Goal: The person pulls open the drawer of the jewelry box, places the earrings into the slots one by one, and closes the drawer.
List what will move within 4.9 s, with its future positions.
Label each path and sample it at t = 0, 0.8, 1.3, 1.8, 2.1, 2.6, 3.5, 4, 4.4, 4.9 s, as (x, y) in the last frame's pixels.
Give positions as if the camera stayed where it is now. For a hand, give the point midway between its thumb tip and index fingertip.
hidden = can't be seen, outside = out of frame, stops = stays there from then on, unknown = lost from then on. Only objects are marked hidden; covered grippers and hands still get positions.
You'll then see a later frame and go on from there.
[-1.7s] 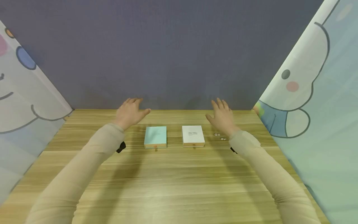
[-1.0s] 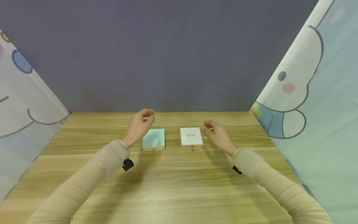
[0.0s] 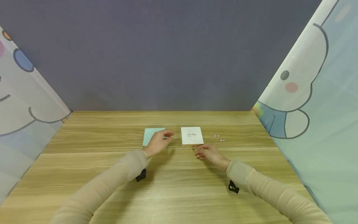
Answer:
left hand: (172, 136) (181, 132) (184, 132) stops
right hand: (197, 152) (194, 150) (193, 150) (191, 151) (191, 151) (190, 152) (192, 156) (192, 159) (192, 161) (192, 162)

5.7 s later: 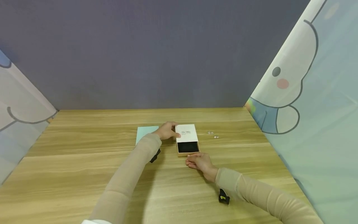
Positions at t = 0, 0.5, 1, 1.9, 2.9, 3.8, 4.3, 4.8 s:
right hand: (186, 161) (191, 164) (211, 141) (221, 137) (219, 140) (219, 140) (220, 139) (219, 136)

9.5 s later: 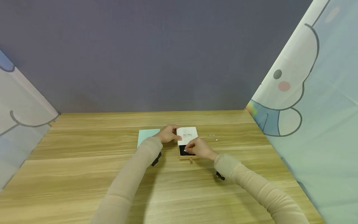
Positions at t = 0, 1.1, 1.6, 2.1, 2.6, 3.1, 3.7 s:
right hand: (185, 153) (187, 154) (187, 154) (187, 153) (189, 150) (204, 140) (219, 138)

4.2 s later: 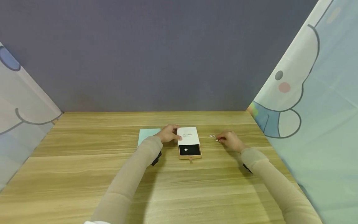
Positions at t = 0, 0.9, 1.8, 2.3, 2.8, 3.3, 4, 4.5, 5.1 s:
small silver stud earring: (217, 141) (216, 140) (216, 140) (216, 141) (211, 140) (208, 138) (201, 141) (193, 147) (192, 150)
right hand: (219, 142) (218, 142) (218, 142) (218, 143) (213, 142) (208, 140) (202, 144) (194, 150) (193, 153)

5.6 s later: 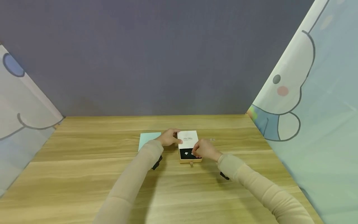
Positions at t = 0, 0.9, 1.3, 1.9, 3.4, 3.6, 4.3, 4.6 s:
right hand: (193, 158) (193, 155) (192, 155) (193, 153) (190, 167) stops

